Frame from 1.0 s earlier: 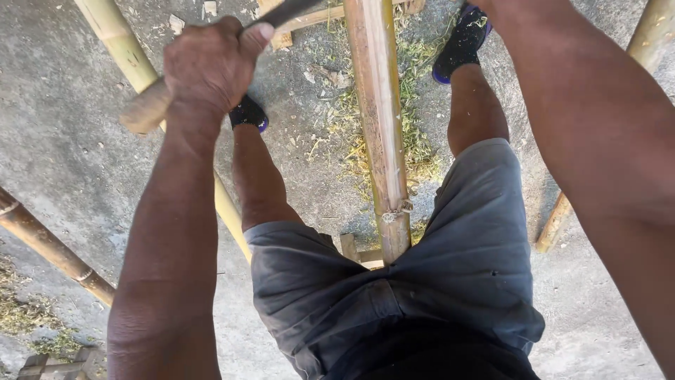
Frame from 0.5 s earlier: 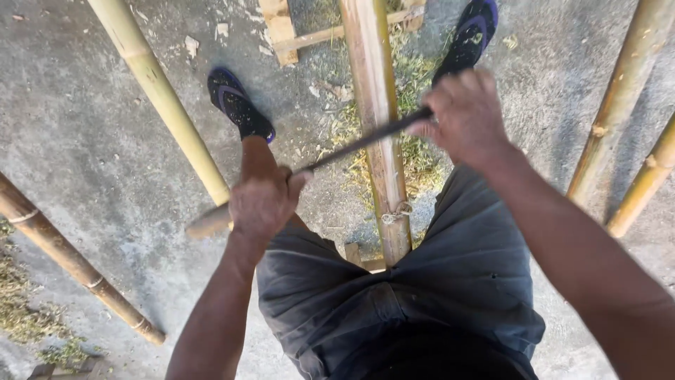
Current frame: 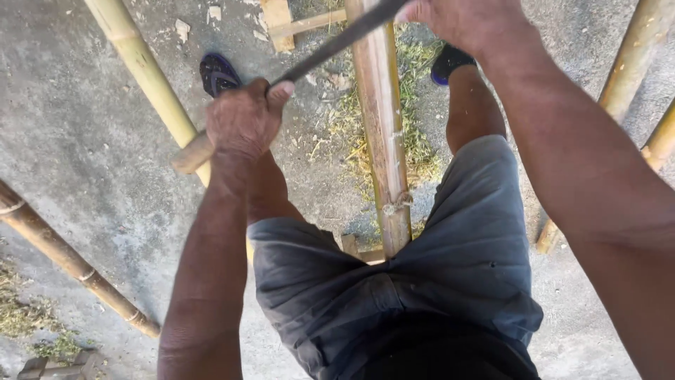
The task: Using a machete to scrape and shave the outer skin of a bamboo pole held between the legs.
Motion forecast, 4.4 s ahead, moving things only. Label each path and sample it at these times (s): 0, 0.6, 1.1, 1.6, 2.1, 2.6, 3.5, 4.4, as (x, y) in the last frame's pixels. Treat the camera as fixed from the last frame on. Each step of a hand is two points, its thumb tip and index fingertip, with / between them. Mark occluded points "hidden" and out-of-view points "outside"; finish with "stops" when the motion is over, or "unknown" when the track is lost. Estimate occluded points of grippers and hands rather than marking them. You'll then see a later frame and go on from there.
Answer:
machete with a wooden handle: (316, 58) (350, 139) (347, 149) (345, 125) (357, 166) (361, 192) (355, 199) (350, 199)
left hand: (292, 91)/(267, 111) (320, 166)/(296, 175) (325, 174)/(303, 184) (323, 158)/(298, 162) (334, 193)/(314, 194) (337, 204)/(316, 200) (327, 212)/(310, 205) (325, 216)/(308, 215)
right hand: (400, 22)/(413, 9) (417, 118)/(436, 90) (418, 122)/(440, 95) (415, 101)/(435, 76) (430, 150)/(446, 128) (435, 176)/(450, 154) (432, 188)/(448, 164) (428, 182)/(441, 161)

